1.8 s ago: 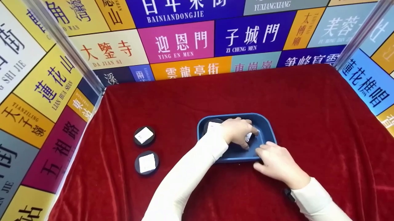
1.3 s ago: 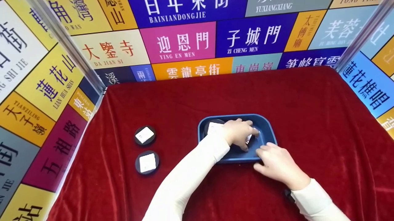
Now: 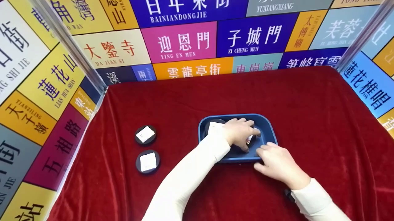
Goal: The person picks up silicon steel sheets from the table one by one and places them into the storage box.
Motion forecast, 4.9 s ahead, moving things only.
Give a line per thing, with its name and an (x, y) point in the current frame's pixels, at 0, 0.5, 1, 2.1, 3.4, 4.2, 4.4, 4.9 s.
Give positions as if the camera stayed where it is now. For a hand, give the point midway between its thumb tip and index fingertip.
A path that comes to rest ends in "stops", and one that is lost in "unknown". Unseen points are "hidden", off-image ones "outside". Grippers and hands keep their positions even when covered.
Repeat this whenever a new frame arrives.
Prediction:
left hand: (257, 142) (259, 140) (258, 136) (254, 133) (244, 131) (235, 130) (232, 129) (226, 129)

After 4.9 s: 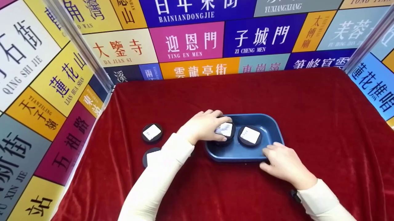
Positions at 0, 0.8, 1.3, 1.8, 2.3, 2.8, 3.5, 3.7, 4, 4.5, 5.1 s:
left hand: (232, 128) (222, 129) (217, 126) (214, 125) (211, 124) (204, 125) (195, 127) (192, 127) (185, 128) (179, 129) (173, 131)

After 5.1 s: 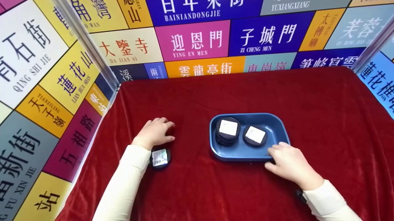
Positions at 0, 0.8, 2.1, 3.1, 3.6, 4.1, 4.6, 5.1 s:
black round silicon steel sheet with white label: hidden (160, 131) (162, 131) (162, 131) (166, 129) (171, 128) (175, 127) (180, 126)
left hand: (178, 130) (173, 131) (173, 131) (174, 131) (179, 130) (183, 128) (187, 128) (191, 126)

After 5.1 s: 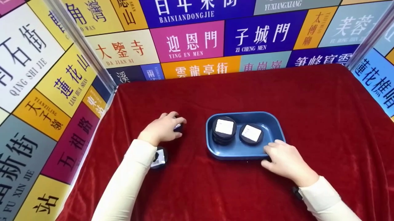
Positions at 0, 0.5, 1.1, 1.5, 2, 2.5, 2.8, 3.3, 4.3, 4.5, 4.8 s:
black round silicon steel sheet with white label: (175, 126) (180, 125) (189, 122) (192, 122) (195, 121) (200, 122) (204, 122) (210, 122) (222, 123) (224, 124) (228, 125)
left hand: (187, 126) (192, 125) (201, 122) (204, 122) (208, 122) (212, 121) (215, 121) (221, 121) (233, 123) (236, 124) (239, 125)

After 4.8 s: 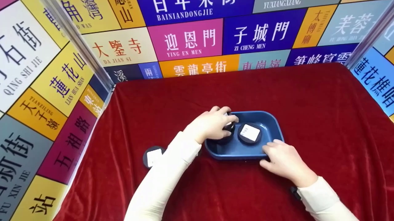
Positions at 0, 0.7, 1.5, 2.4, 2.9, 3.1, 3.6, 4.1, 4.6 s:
black round silicon steel sheet with white label: (227, 125) (234, 127) (245, 130) (253, 131) stops
left hand: (237, 125) (244, 127) (256, 131) (264, 132) (266, 133) stops

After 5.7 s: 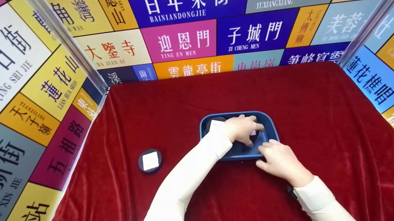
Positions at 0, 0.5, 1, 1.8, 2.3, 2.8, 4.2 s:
left hand: (261, 136) (262, 134) (261, 133) (259, 130) (256, 131) (252, 132) (235, 137)

